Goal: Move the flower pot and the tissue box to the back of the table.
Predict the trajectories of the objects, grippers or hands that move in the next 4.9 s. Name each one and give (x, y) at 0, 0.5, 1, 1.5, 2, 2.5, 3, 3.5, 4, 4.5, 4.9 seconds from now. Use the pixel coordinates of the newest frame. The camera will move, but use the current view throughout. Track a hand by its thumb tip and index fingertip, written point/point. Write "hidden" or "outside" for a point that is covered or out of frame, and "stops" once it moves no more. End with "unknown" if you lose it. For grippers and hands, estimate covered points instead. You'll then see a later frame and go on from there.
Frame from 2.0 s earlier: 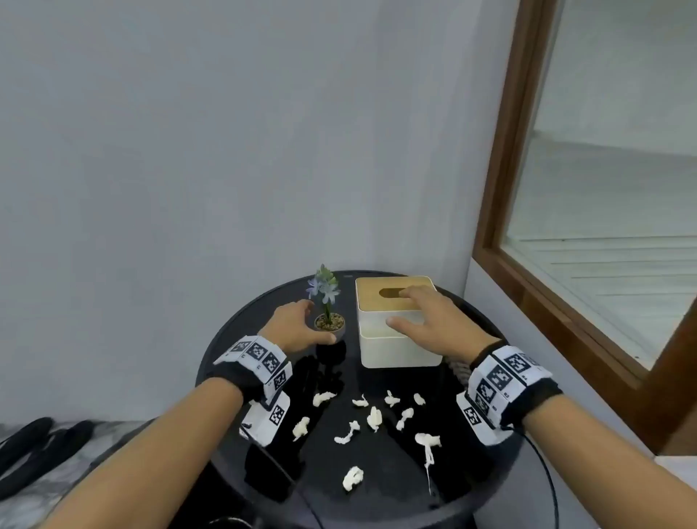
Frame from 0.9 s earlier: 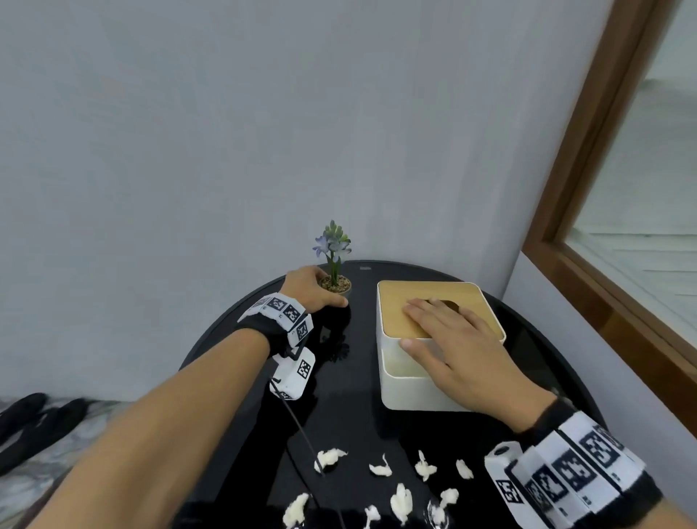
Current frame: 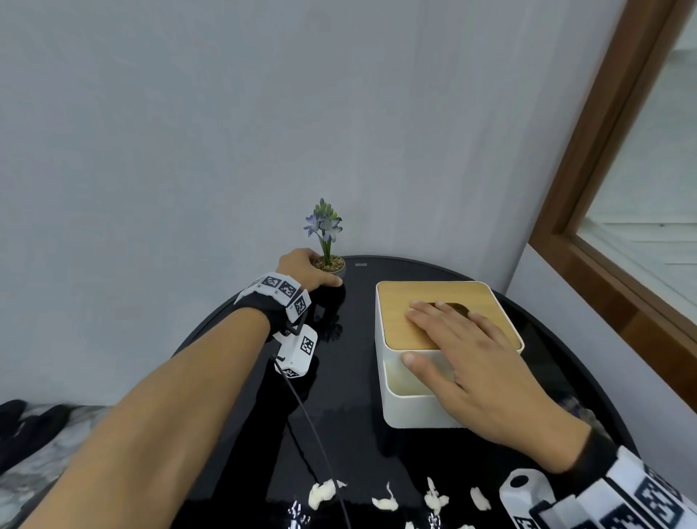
white tissue box with wooden lid: (440, 352) (440, 352) (440, 352) (440, 352) (444, 355) (430, 330) (417, 284) (408, 272) stops
left hand: (343, 282)/(322, 264) (343, 290)/(314, 273) (358, 321)/(332, 288) (400, 369)/(370, 319) (414, 369)/(400, 343) (422, 369)/(394, 325) (407, 308)/(389, 279) (395, 290)/(378, 263) (394, 288)/(375, 261) (391, 310)/(355, 268) (366, 419)/(338, 355)
right hand: (413, 354)/(405, 312) (414, 356)/(407, 312) (414, 358)/(411, 310) (470, 387)/(481, 326) (481, 391)/(494, 340) (470, 383)/(476, 315) (446, 314)/(456, 271) (435, 297)/(445, 259) (434, 295)/(442, 255) (452, 335)/(461, 281) (495, 422)/(499, 362)

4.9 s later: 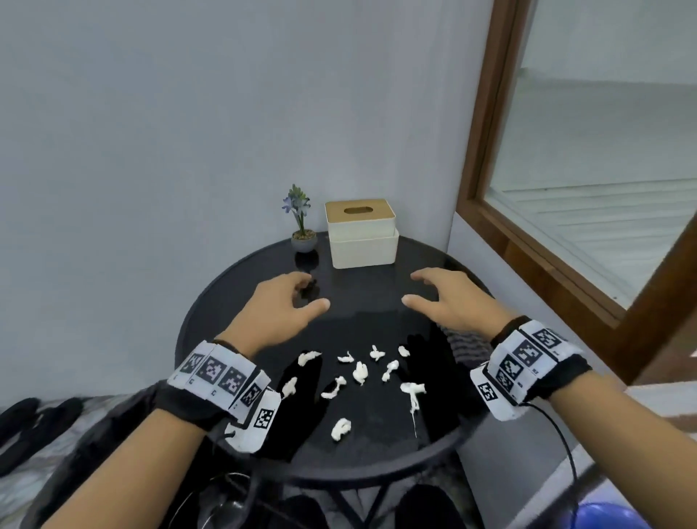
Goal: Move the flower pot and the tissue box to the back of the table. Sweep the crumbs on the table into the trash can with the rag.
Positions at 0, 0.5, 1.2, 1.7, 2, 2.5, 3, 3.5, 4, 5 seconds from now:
gray checkered rag: (468, 348) (468, 348) (404, 339) (411, 341) (419, 365) (420, 363) (384, 363) (403, 358) (371, 363) (334, 360)
white paper scrap: (360, 373) (360, 373) (360, 373) (360, 373) (360, 373) (360, 373) (355, 377) (346, 381) (346, 381) hidden
white paper scrap with long tail: (413, 392) (413, 392) (413, 392) (413, 392) (413, 392) (413, 392) (369, 401) (361, 396) (361, 396) (347, 415)
left hand: (328, 298)/(311, 273) (305, 409)/(284, 364) (305, 420)/(285, 378) (303, 418)/(282, 377) (304, 418)/(284, 379) (307, 420)/(286, 380) (308, 423)/(289, 383) (307, 424)/(289, 384) (306, 423)/(287, 381) (303, 420)/(285, 378)
right hand: (404, 297)/(412, 271) (438, 348)/(442, 324) (410, 354)/(406, 332) (431, 342)/(425, 350) (425, 389)/(429, 385) (421, 378)/(425, 344) (381, 384)/(387, 353) (401, 366)/(404, 344) (385, 361)/(387, 384) (343, 363)/(350, 372)

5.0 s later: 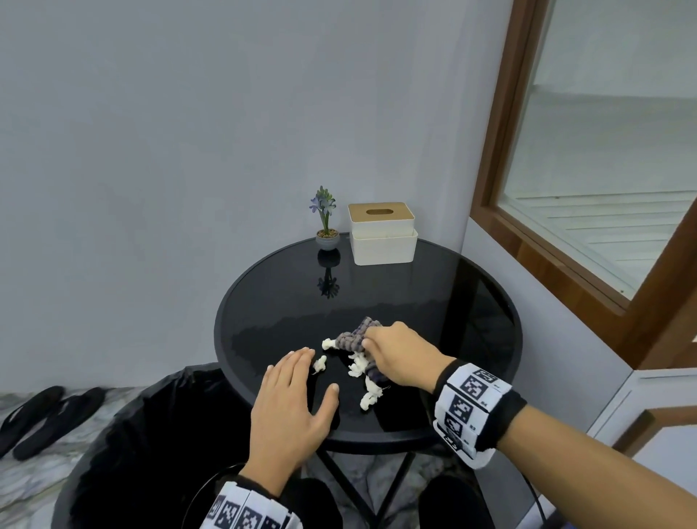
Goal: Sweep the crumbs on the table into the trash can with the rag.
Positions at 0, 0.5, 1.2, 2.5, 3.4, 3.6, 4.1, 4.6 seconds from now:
gray checkered rag: (360, 338) (402, 348) (391, 361) (344, 339) (300, 343) (276, 338) (206, 334) (237, 293)
white paper scrap: (368, 400) (368, 400) (366, 400) (312, 379) hidden hidden hidden hidden
left hand: (335, 387)/(317, 353) (318, 394)/(303, 358) (312, 402)/(294, 366) (293, 399)/(276, 363) (226, 404)/(202, 365) (210, 400)/(187, 365) (180, 398)/(157, 370) (179, 398)/(157, 370)
right hand: (369, 341)/(375, 350) (412, 351)/(422, 366) (382, 380)/(392, 355) (346, 347)/(358, 357) (286, 361)/(297, 348) (259, 359)/(274, 339) (201, 344)/(205, 342) (252, 285)/(250, 294)

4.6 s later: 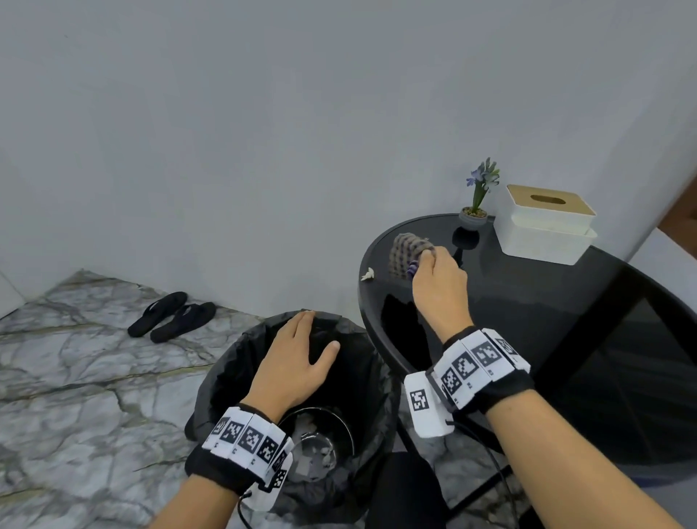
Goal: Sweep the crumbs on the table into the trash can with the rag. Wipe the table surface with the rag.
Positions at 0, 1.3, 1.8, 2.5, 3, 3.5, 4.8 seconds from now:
gray checkered rag: (409, 254) (400, 321) (434, 314) (452, 329) (486, 351) (496, 382) (525, 367)
left hand: (336, 341)/(312, 308) (351, 338)/(330, 307) (382, 330)/(369, 301) (393, 336)/(383, 304) (411, 348)/(395, 308) (411, 349)/(395, 311) (483, 363)/(465, 324)
right hand: (432, 250)/(420, 258) (417, 317)/(416, 332) (414, 329)/(426, 309) (439, 353)/(438, 320) (467, 378)/(469, 346) (495, 420)/(475, 375) (513, 393)/(509, 351)

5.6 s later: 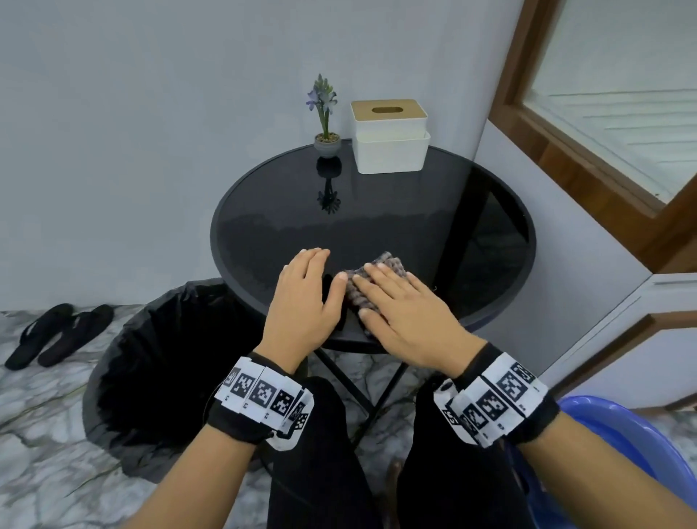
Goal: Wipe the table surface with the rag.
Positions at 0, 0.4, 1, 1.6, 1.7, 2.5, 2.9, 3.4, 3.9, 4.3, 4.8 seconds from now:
gray checkered rag: (372, 278) (440, 256) (400, 272) (412, 229) (403, 235) (402, 254) (449, 252) (436, 249) (445, 222) (444, 246) (443, 231)
left hand: (342, 276)/(328, 253) (346, 282)/(328, 257) (348, 285)/(330, 260) (350, 286)/(330, 262) (351, 286)/(332, 262) (349, 286)/(331, 262) (351, 288)/(333, 263) (347, 287)/(330, 262) (349, 287)/(332, 262) (357, 284)/(337, 257) (413, 281)/(391, 255)
right hand: (365, 311)/(357, 273) (432, 276)/(430, 247) (397, 303)/(388, 268) (395, 248)/(399, 223) (391, 256)/(392, 228) (395, 276)/(390, 245) (442, 269)/(440, 241) (434, 270)/(426, 240) (435, 235)/(435, 213) (439, 265)/(433, 235) (432, 243)/(432, 220)

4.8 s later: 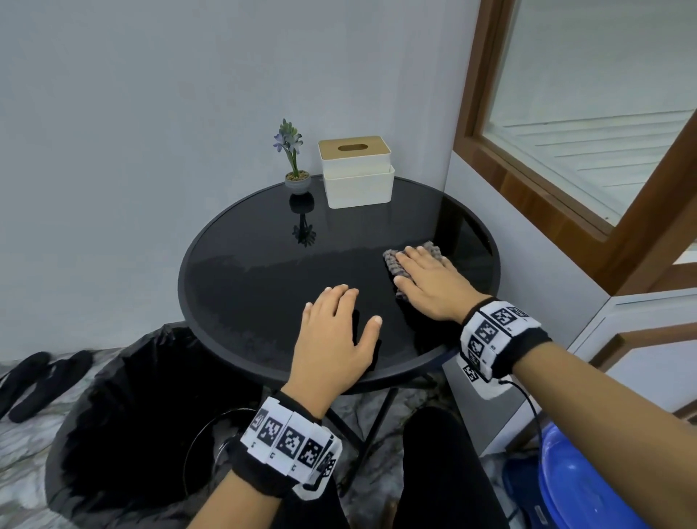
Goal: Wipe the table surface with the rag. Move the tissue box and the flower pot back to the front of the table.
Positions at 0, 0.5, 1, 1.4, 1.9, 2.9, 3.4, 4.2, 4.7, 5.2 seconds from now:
white tissue box with wooden lid: (356, 171) (356, 171) (356, 171) (356, 171) (356, 171) (356, 171) (356, 171) (356, 171) (359, 172) (373, 192)
gray checkered rag: (409, 263) (439, 278) (408, 302) (446, 281) (443, 252) (449, 246) (446, 246) (457, 245) stops
left hand: (377, 318)/(357, 291) (378, 323)/(361, 297) (374, 323)/(357, 298) (377, 325)/(360, 298) (377, 325)/(360, 297) (381, 327)/(363, 299) (371, 297)/(347, 261) (347, 193)/(321, 179) (349, 188)/(335, 182) (356, 211)/(342, 201)
right hand: (399, 276)/(399, 252) (439, 295)/(429, 267) (406, 328)/(397, 294) (444, 299)/(436, 271) (433, 266)/(432, 242) (436, 263)/(438, 237) (429, 260)/(438, 231) (384, 187)/(398, 172) (381, 184)/(387, 181) (398, 209)/(411, 205)

